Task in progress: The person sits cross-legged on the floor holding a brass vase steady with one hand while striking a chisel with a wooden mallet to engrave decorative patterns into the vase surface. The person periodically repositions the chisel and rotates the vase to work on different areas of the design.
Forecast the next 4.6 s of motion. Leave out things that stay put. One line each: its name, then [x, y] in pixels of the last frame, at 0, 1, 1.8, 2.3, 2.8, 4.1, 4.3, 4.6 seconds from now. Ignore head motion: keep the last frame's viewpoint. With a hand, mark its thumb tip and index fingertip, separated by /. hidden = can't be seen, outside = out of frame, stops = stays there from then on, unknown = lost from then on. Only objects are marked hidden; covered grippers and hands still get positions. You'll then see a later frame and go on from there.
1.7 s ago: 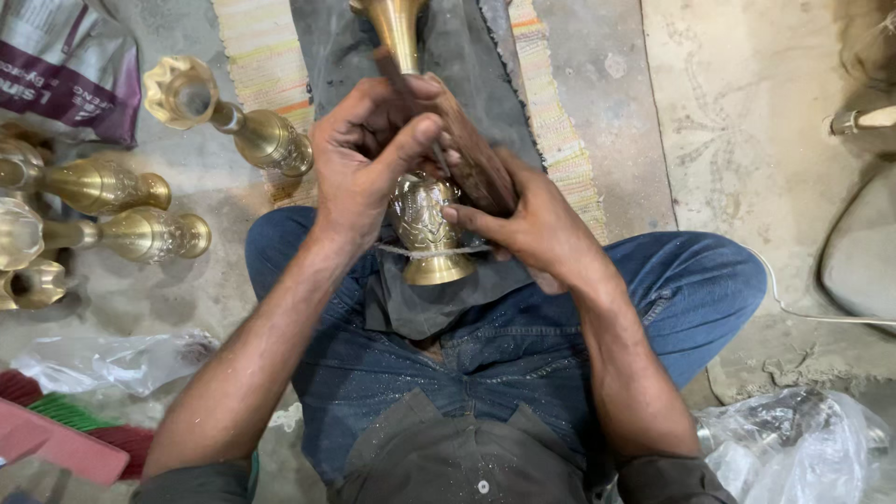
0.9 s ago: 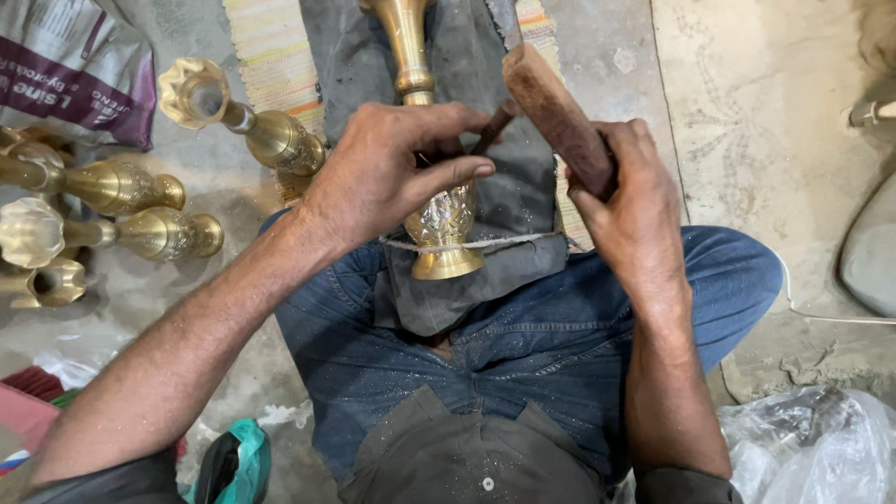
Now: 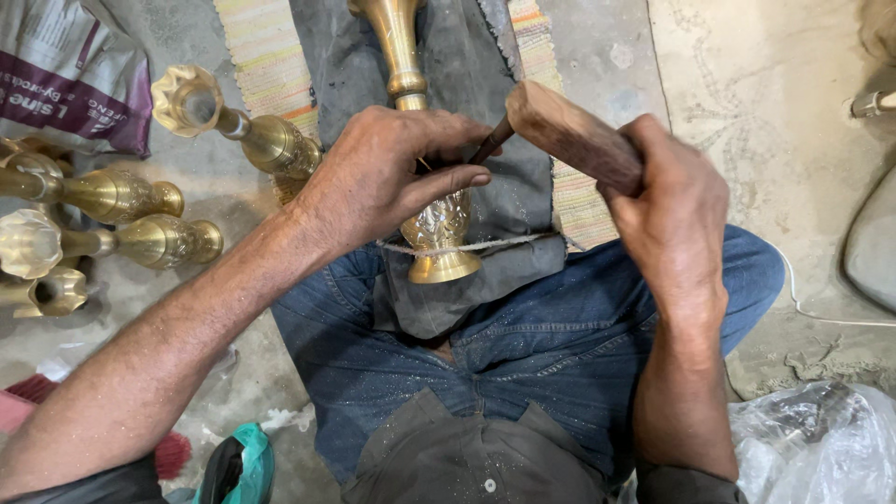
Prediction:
wooden block mallet: [595, 147] [635, 126] [621, 135] [651, 117] [654, 111] [614, 129] [605, 136] [631, 117]
right hand: [597, 170]/[623, 154] [600, 161]/[638, 163] [595, 162]/[623, 140] [604, 152]/[641, 124] [619, 130]/[662, 125] [605, 160]/[625, 133] [605, 159]/[629, 138] [586, 167]/[611, 162]

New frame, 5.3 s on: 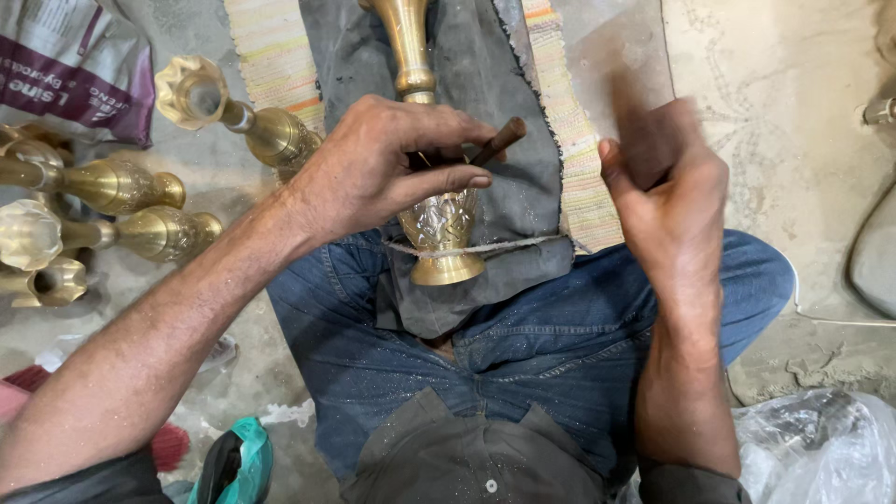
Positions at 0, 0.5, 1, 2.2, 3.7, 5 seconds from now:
dark metal chisel: [491, 148] [490, 142] [485, 145] [490, 136] [483, 127] [480, 125]
wooden block mallet: [641, 123] [600, 134] [642, 124] [676, 99] [651, 103] [593, 124]
left hand: [478, 188]/[490, 141] [477, 180]/[492, 135] [474, 186]/[487, 138] [478, 172]/[496, 127] [475, 163]/[492, 125] [473, 160]/[487, 117]
right hand: [603, 148]/[633, 134] [613, 161]/[634, 141] [607, 148]/[641, 134] [608, 138]/[642, 118] [619, 141]/[660, 149] [606, 147]/[624, 131]

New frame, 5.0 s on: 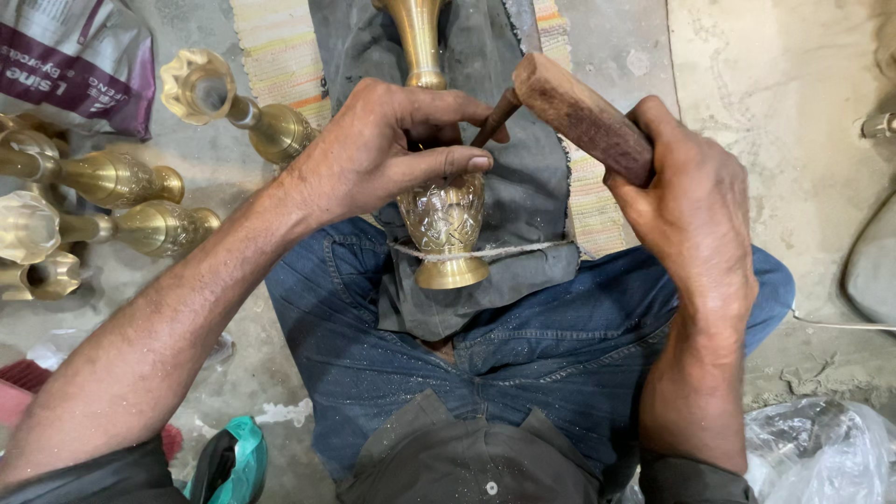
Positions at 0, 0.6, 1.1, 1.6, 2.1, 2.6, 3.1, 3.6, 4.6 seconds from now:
dark metal chisel: [489, 129] [484, 124] [415, 103] [423, 117] [418, 128] [420, 138] [425, 153] [425, 164] [429, 181]
wooden block mallet: [599, 130] [640, 100] [581, 44] [523, 29] [528, 42] [534, 52] [519, 46] [514, 90] [532, 94]
left hand: [481, 164]/[496, 121] [480, 162]/[501, 123] [439, 132]/[424, 90] [444, 141]/[426, 99] [437, 142]/[413, 110] [443, 155]/[418, 121] [449, 170]/[424, 137] [449, 174]/[417, 157] [450, 186]/[424, 167]
right hand: [612, 154]/[630, 138] [610, 156]/[629, 149] [569, 86]/[607, 55] [540, 42]/[550, 6] [562, 44]/[568, 18] [562, 48]/[569, 23] [547, 68]/[556, 29] [543, 76]/[533, 40] [557, 75]/[548, 50]

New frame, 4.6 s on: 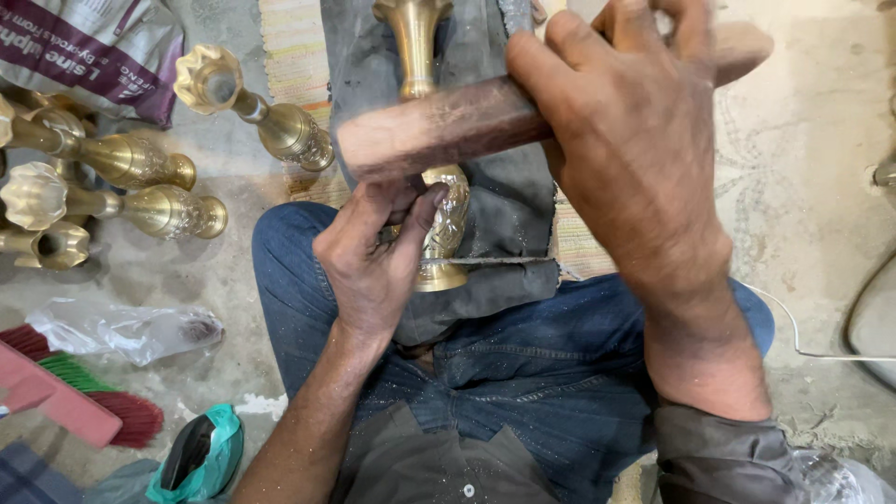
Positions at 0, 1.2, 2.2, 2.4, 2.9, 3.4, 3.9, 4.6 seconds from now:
engraved brass vase: [435, 174] [435, 174] [435, 174] [431, 155] [443, 149] [437, 147] [419, 164] [419, 164]
dark metal chisel: [419, 186] [414, 189] [361, 175] [386, 177] [390, 163] [375, 186] [377, 201] [411, 195]
wooden block mallet: [518, 109] [478, 116] [488, 92] [504, 111] [507, 156] [515, 135] [533, 126] [532, 154]
left hand: [440, 193]/[414, 173] [437, 205]/[417, 180] [383, 189]/[373, 169] [410, 198]/[396, 160] [409, 182]/[394, 154] [395, 201]/[383, 173] [400, 218]/[389, 189] [436, 215]/[417, 174]
right hand: [545, 92]/[533, 67] [517, 148]/[516, 93] [472, 143]/[512, 99] [488, 162]/[528, 121] [469, 196]/[501, 145] [476, 173]/[516, 156] [485, 174]/[555, 170] [506, 177]/[524, 160]

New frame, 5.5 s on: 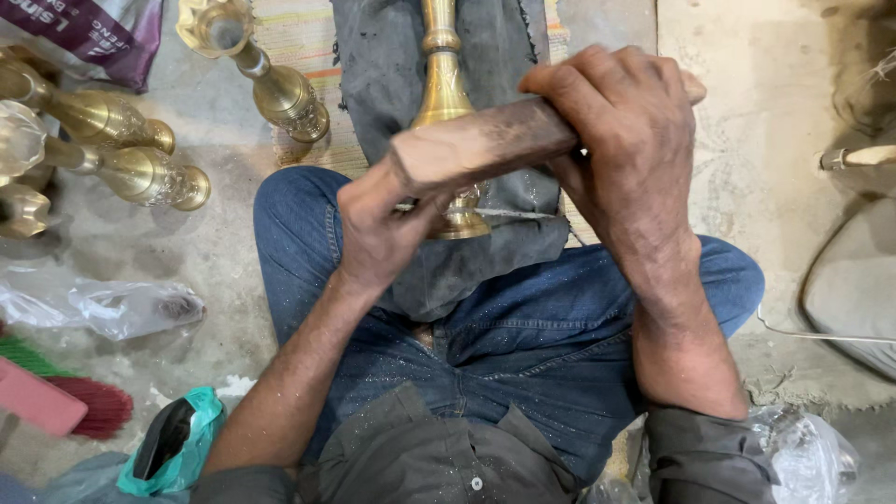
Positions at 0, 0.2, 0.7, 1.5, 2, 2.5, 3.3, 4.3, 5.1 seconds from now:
dark metal chisel: [424, 197] [430, 187] [449, 167] [432, 146] [479, 173] [504, 184] [476, 166] [507, 208] [491, 182]
wooden block mallet: [529, 132] [547, 121] [562, 117] [554, 115] [624, 129] [606, 188] [616, 182] [630, 235] [642, 208]
left hand: [459, 188]/[450, 154] [463, 190]/[457, 162] [457, 185]/[449, 150] [446, 169]/[441, 136] [468, 199]/[489, 162] [485, 204]/[516, 168] [465, 194]/[486, 149] [469, 209]/[526, 190] [471, 206]/[497, 168]
right hand: [529, 134]/[539, 90] [553, 119]/[569, 84] [580, 130]/[589, 94] [586, 130]/[593, 88] [590, 141]/[612, 88] [595, 150]/[617, 163] [613, 153]/[637, 163] [633, 174]/[656, 186] [624, 167]/[651, 185]

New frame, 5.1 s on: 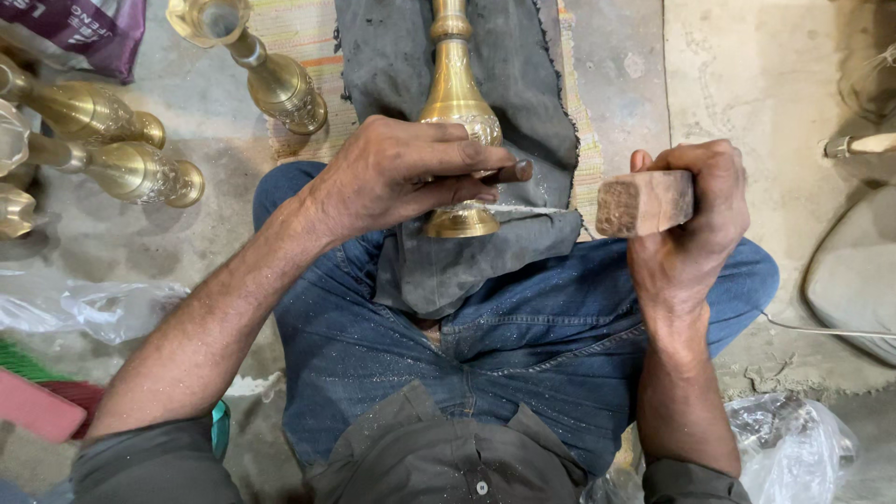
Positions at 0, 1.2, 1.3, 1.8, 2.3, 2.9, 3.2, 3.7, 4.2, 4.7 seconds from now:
dark metal chisel: [500, 175] [510, 215] [512, 213] [344, 111] [412, 160] [436, 151] [472, 143] [507, 141] [519, 135] [515, 138]
wooden block mallet: [654, 200] [623, 230] [608, 219] [566, 65] [528, 153] [554, 79] [550, 93] [586, 95] [605, 102] [667, 80]
left hand: [479, 200]/[507, 161] [460, 218]/[521, 196] [469, 220]/[519, 193] [366, 130]/[363, 101] [416, 172]/[405, 152] [454, 172]/[441, 135] [481, 172]/[473, 127] [499, 173]/[505, 129] [509, 167]/[513, 122] [503, 172]/[508, 125]
right hand: [635, 158]/[664, 177] [625, 179]/[651, 181] [612, 178]/[628, 176] [526, 125]/[557, 104] [494, 183]/[491, 147] [546, 131]/[566, 73] [569, 132]/[570, 59] [589, 129]/[610, 90] [605, 101]/[641, 84] [601, 92]/[617, 102]

